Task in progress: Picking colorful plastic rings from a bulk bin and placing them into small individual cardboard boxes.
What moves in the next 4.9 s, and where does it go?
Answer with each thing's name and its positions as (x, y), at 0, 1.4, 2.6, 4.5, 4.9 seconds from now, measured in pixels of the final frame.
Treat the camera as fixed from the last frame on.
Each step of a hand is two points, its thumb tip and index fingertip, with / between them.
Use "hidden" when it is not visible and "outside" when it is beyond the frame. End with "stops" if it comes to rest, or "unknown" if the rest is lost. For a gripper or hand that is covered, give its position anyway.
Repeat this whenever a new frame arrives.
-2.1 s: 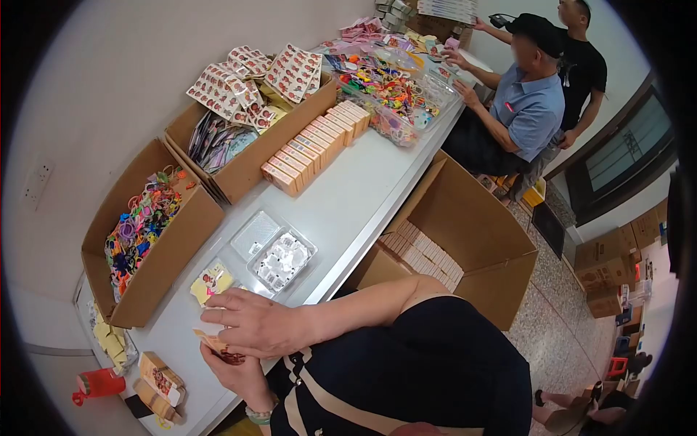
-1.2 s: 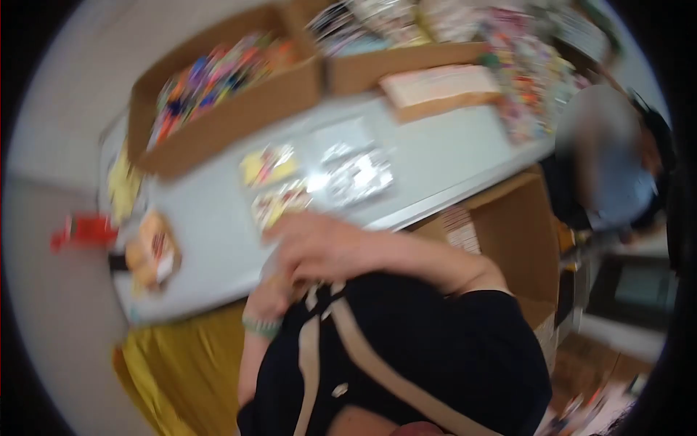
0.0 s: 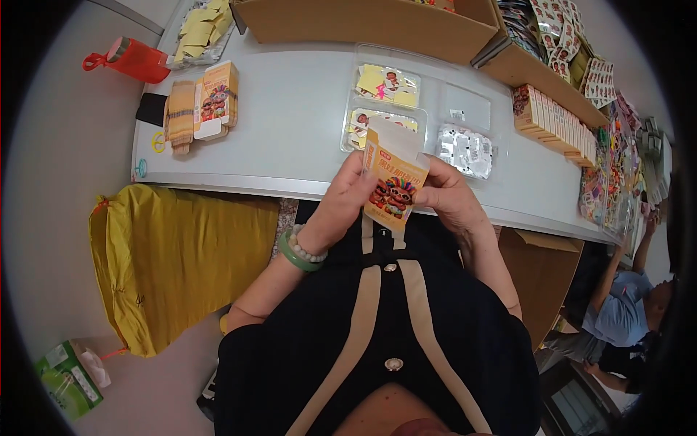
small orange printed box: (393, 183) (388, 213) (392, 212) (340, 163) (334, 152)
left hand: (377, 170)/(386, 160) (378, 209)/(385, 189) (384, 207)/(375, 168) (358, 188)/(352, 137) (352, 169)/(351, 130)
right hand: (411, 193)/(396, 160) (412, 210)/(411, 192) (418, 196)/(401, 184) (375, 120)/(375, 118) (381, 125)/(381, 123)

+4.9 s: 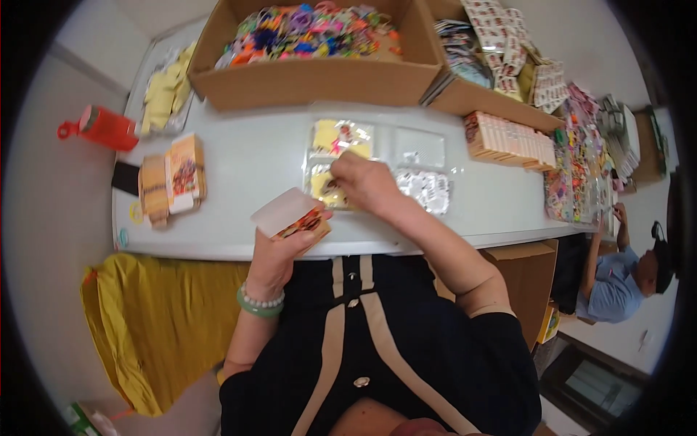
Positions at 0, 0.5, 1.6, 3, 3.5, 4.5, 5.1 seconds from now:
small orange printed box: (297, 220) (331, 152) (359, 148) (350, 176) (369, 184) (374, 192) (362, 190)
round pale printed card: hidden hidden (453, 69) (429, 181) (439, 170) (395, 183) (376, 174)
left hand: (316, 236)/(310, 196) (344, 170)/(338, 136) (370, 168)/(368, 143) (362, 195)/(359, 166) (380, 206)/(378, 179) (385, 216)/(390, 179) (373, 214)/(375, 179)
right hand: (339, 181)/(340, 178) (456, 70)/(458, 64) (472, 69)/(467, 59) (431, 184)/(428, 174) (439, 177)/(436, 172) (410, 191)/(406, 180) (401, 173)/(398, 167)

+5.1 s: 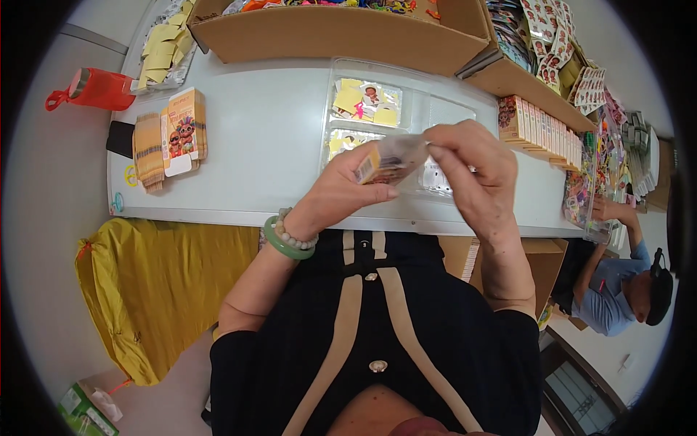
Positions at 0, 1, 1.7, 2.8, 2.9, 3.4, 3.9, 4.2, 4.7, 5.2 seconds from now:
small orange printed box: (387, 163) (392, 171) (323, 144) (340, 152) (342, 150) (354, 148) (354, 154) (355, 127) (357, 135) (357, 134)
round pale printed card: (407, 150) (409, 172) hidden hidden hidden hidden hidden hidden hidden hidden
yellow-backed cartoon sticker: hidden hidden hidden (392, 141) (390, 148) (414, 142) (385, 128) (365, 118) (364, 130) hidden
left hand: (397, 193)/(402, 152) (400, 200)/(406, 156) (339, 167)/(331, 130) (354, 177)/(351, 144) (359, 174)/(355, 140) (367, 174)/(367, 137) (371, 174)/(374, 135) (371, 153)/(371, 112) (371, 159)/(374, 118) (371, 163)/(375, 122)
right hand: (437, 153)/(434, 146) (433, 178)/(428, 165) (402, 167)/(397, 155) (409, 135)/(411, 135) (406, 139)/(408, 135) (424, 147)/(428, 144) (392, 156)/(380, 143) (392, 124)/(382, 113) (394, 132)/(384, 119) (391, 134)/(375, 114)

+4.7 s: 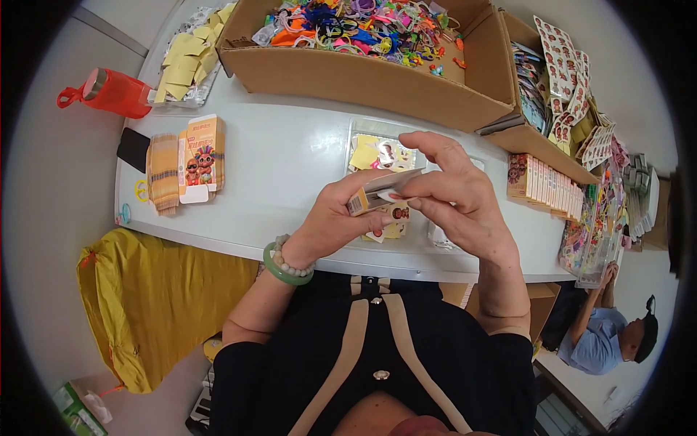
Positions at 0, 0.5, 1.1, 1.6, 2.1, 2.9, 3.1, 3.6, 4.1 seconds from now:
small orange printed box: (379, 193) (379, 192) (365, 168) stops
yellow-backed cartoon sticker: (389, 195) hidden hidden (372, 175) (371, 177) (373, 176) (374, 176) (372, 176) hidden
green plastic ring toy: hidden hidden hidden hidden hidden (415, 28) (439, 35) (445, 36) (452, 37)
left hand: (389, 219)/(396, 178) (390, 223)/(396, 181) (369, 190)/(374, 162) (371, 201)/(377, 162) (373, 199)/(379, 162) stops
right hand: (416, 200)/(409, 187) (413, 202)/(402, 184) (460, 65)/(457, 62) (425, 50)/(421, 51) (421, 51)/(418, 52) (422, 27)/(418, 27) (441, 33)/(440, 35) (421, 61)/(417, 55) (450, 45)/(449, 44)

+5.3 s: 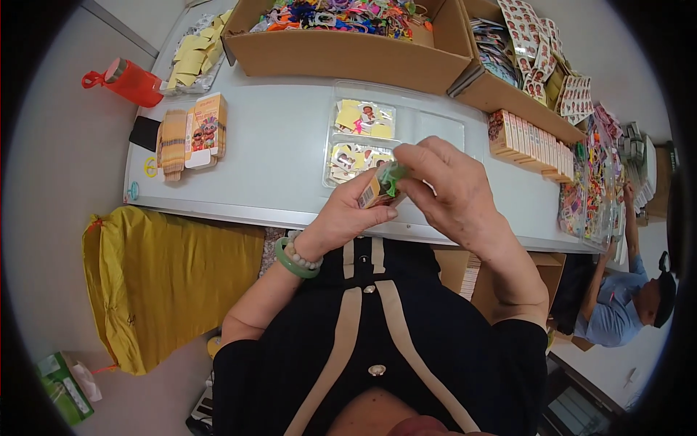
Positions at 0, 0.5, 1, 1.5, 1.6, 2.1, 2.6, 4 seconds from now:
small orange printed box: (378, 187) (376, 188) (381, 187) (375, 203) (376, 217) (370, 244) (366, 244) (360, 244)
green plastic ring toy: (392, 178) (385, 187) (384, 183) (371, 203) (372, 217) (368, 239) (366, 242) hidden
left hand: (393, 212)/(397, 171) (392, 210)/(396, 178) (392, 212)/(397, 179) (377, 221)/(386, 194) (375, 234)/(384, 209) (370, 257)/(378, 229) (353, 235)/(367, 227) (356, 225)/(359, 219)
right hand: (412, 181)/(405, 164) (403, 192)/(397, 178) (406, 187)/(405, 174) (411, 198)/(408, 186) (405, 210)/(397, 199) (396, 224)/(381, 223) (382, 233)/(372, 229) (368, 224)/(369, 221)

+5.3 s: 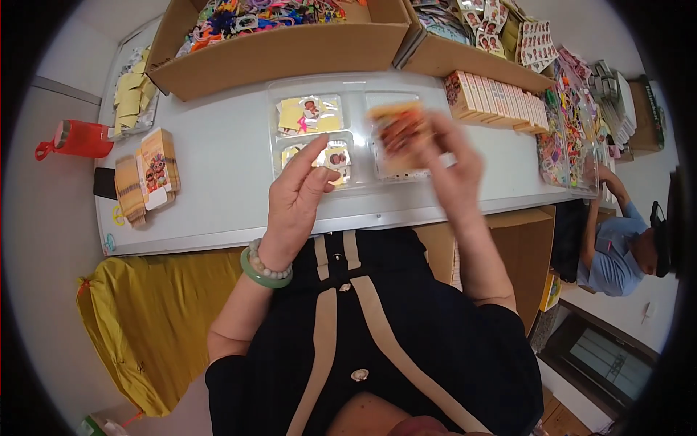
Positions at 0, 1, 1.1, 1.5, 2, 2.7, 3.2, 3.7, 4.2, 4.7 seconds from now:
small orange printed box: (399, 137) (454, 85) (451, 83) (444, 91) stops
loose stack of flat orange boxes: (157, 168) (157, 168) (157, 168) (157, 168) (157, 168) (157, 168) (215, 158) (245, 168) (241, 211) (238, 234)
banded bundle of flat orange boxes: (131, 189) (122, 191) (122, 195) (128, 186) (146, 176) (155, 170) (145, 182) stops
left hand: (321, 173)/(323, 151) (182, 171)/(156, 164) (185, 172)/(162, 164) (139, 188)/(124, 188) (170, 193)/(138, 182) (176, 196)/(146, 180) (225, 168)/(203, 168) (248, 182)/(231, 172) (251, 215)/(233, 199) (256, 235)/(238, 197)
right hand: (416, 145)/(423, 115) (443, 90)/(444, 79) (435, 91)/(435, 80) (417, 107)/(415, 98) (384, 121)/(379, 112) (351, 149)/(345, 144) (344, 161)/(337, 156) (297, 207)/(286, 202) (263, 191)/(223, 157) (243, 217)/(201, 195)

